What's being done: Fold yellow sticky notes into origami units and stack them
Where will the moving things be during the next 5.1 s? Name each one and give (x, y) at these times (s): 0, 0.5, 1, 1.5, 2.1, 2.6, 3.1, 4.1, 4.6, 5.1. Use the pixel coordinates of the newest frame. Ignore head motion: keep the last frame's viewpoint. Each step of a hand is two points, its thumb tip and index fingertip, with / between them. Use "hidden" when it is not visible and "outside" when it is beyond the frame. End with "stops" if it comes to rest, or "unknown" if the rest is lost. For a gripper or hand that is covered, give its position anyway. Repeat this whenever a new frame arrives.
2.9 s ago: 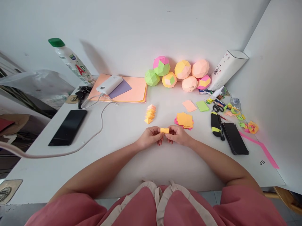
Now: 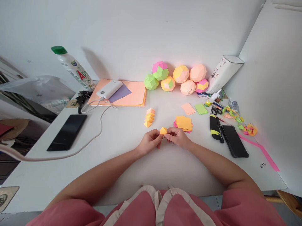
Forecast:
left hand: (163, 135)/(160, 139) (165, 137)/(162, 141) (165, 138)/(162, 141) (164, 138)/(160, 141) (164, 139)/(160, 141) (164, 138)/(159, 140) (164, 135)/(158, 137) (163, 134)/(164, 130) (163, 137)/(166, 130) (163, 137)/(165, 128)
right hand: (165, 136)/(167, 138) (166, 136)/(167, 138) (166, 138)/(166, 138) (167, 139)/(166, 139) (168, 139)/(166, 139) (167, 138)/(166, 138) (167, 140)/(164, 131) (164, 141)/(163, 142) (165, 137)/(164, 138) (166, 135)/(169, 132)

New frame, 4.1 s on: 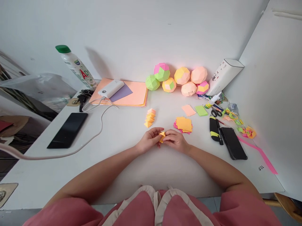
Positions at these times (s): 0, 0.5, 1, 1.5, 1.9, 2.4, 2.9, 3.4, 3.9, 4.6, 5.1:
left hand: (164, 135)/(164, 131) (163, 138)/(166, 131) (163, 138)/(165, 129) (163, 141)/(167, 131) (159, 139)/(165, 131) (162, 133)/(165, 133) (163, 133)/(162, 136) (163, 134)/(163, 137) (164, 136)/(163, 137) (165, 138)/(163, 143) (165, 139)/(163, 142)
right hand: (164, 142)/(163, 142) (165, 138)/(164, 139) (166, 136)/(169, 133) (166, 139)/(167, 132) (165, 140)/(163, 132) (166, 137)/(163, 136) (166, 137)/(166, 137) (166, 137)/(166, 137) (165, 135)/(166, 136) stops

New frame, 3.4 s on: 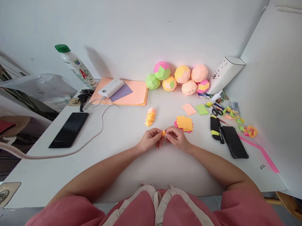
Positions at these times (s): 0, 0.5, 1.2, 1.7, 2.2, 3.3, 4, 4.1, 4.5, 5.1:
left hand: (164, 132)/(163, 136) (165, 135)/(164, 136) (166, 136)/(163, 142) (166, 138)/(164, 140) (165, 134)/(163, 139) (162, 129)/(160, 132) (163, 134)/(160, 134) (163, 133)/(160, 133) (162, 130)/(158, 131) (174, 166)/(179, 164)

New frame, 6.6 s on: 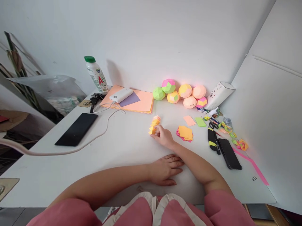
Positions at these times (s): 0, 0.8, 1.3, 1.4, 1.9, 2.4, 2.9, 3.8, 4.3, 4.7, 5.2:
yellow sticky note: (185, 132) (184, 131) (185, 132) (185, 131) (170, 147) (170, 144) stops
left hand: (176, 185)/(183, 172) (175, 184)/(182, 176) (170, 142)/(175, 147) (168, 139)/(175, 145) (170, 143)/(172, 145) (169, 139)/(173, 147) (170, 142)/(168, 144) (171, 143)/(169, 144) stops
right hand: (152, 135)/(154, 129) (182, 137)/(180, 136) (179, 137)/(181, 140) (181, 136)/(182, 138) (170, 155)/(167, 152) (171, 146)/(169, 147) (177, 140)/(173, 137) (172, 145)/(171, 144) stops

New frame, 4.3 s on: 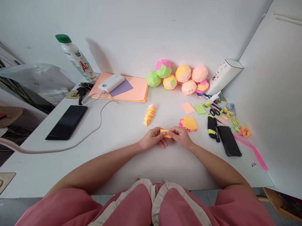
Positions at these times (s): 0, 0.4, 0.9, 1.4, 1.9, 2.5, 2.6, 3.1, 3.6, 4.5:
left hand: (167, 133)/(166, 135) (167, 133)/(166, 135) (168, 133)/(166, 136) (166, 132)/(165, 135) (167, 132)/(165, 135) (168, 135)/(164, 138) (168, 135)/(164, 138) (169, 137)/(166, 139) (168, 141)/(165, 140) (168, 137)/(165, 137)
right hand: (169, 133)/(168, 135) (169, 133)/(168, 135) (169, 132)/(169, 135) (167, 134)/(170, 138) (168, 133)/(173, 139) (168, 135)/(171, 138) (168, 137)/(167, 137) (169, 139)/(167, 138) (170, 141)/(169, 140) (169, 137)/(168, 135)

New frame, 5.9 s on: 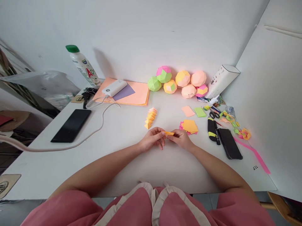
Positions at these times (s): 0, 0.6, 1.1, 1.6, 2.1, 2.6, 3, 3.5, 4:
right hand: (168, 137)/(169, 138) (168, 137)/(168, 138) (170, 137)/(168, 137) (168, 141)/(166, 141) (169, 137)/(168, 137) (169, 137)/(169, 138) (169, 136)/(172, 128) (169, 135)/(170, 139) (169, 136)/(169, 139)

